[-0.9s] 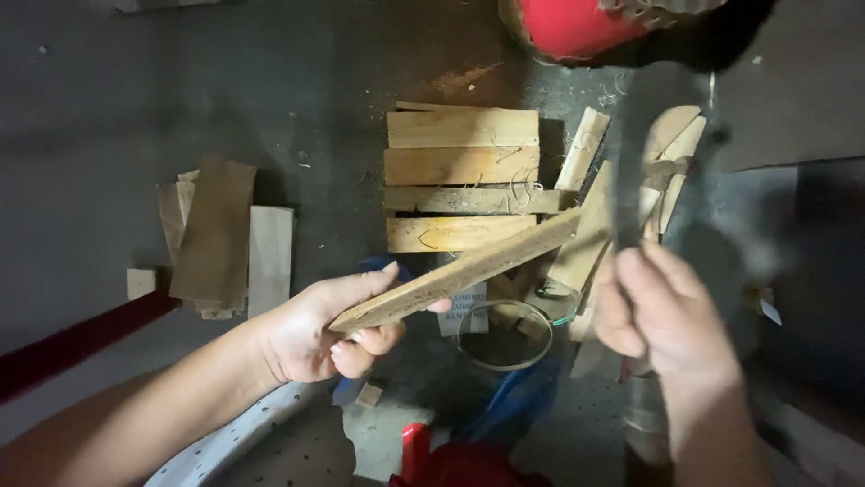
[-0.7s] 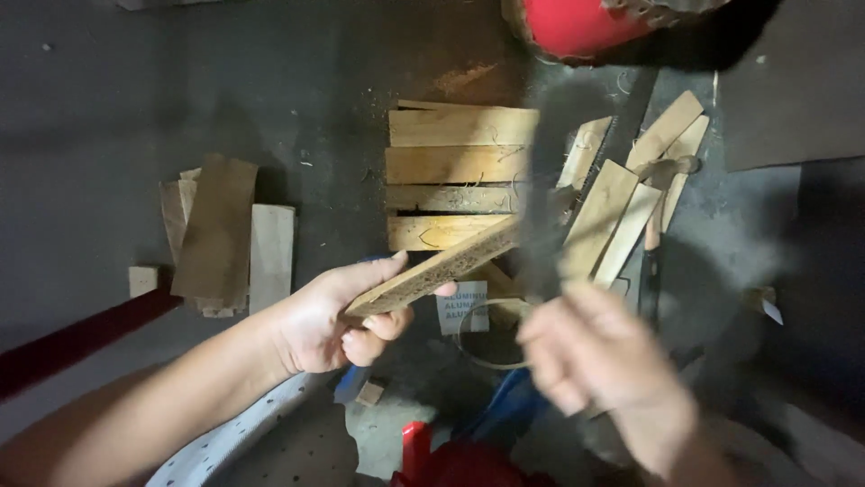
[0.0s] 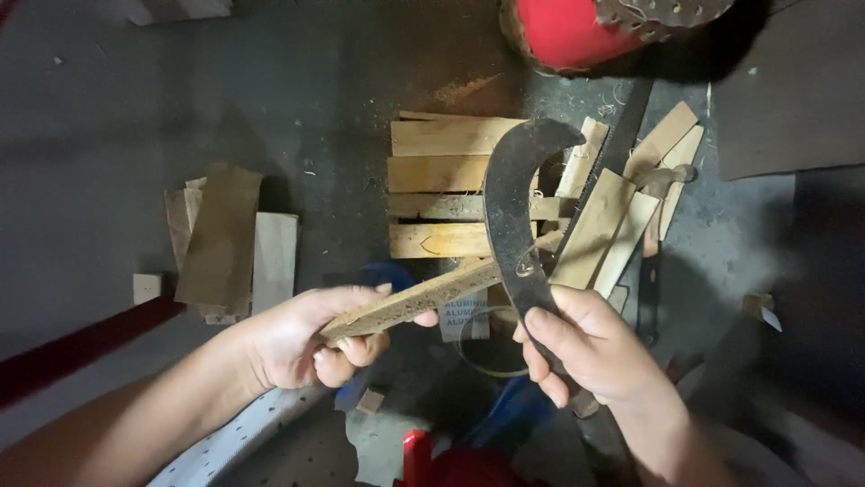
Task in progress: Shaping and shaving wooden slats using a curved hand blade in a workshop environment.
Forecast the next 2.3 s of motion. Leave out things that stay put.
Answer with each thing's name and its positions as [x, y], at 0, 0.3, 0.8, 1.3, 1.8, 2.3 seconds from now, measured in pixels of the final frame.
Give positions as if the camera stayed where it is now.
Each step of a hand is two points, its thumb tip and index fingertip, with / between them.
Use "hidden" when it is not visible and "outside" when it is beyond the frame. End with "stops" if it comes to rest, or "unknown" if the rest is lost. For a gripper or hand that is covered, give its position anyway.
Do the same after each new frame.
thin wooden slat: [442, 288] [438, 292] [373, 293] [412, 293] [301, 189] [300, 195]
curved hooked hand blade: [530, 292] [529, 296] [604, 275] [564, 292] [525, 305] [518, 308]
left hand: [381, 292]/[425, 320] [379, 296]/[419, 326] [305, 307]/[364, 333] [342, 306]/[389, 315] [253, 210]/[258, 270] [245, 211]/[252, 267]
right hand: [525, 312]/[519, 338] [524, 319]/[521, 343] [593, 293]/[574, 296] [556, 336]/[566, 229] [497, 293]/[526, 246] [488, 298]/[514, 256]

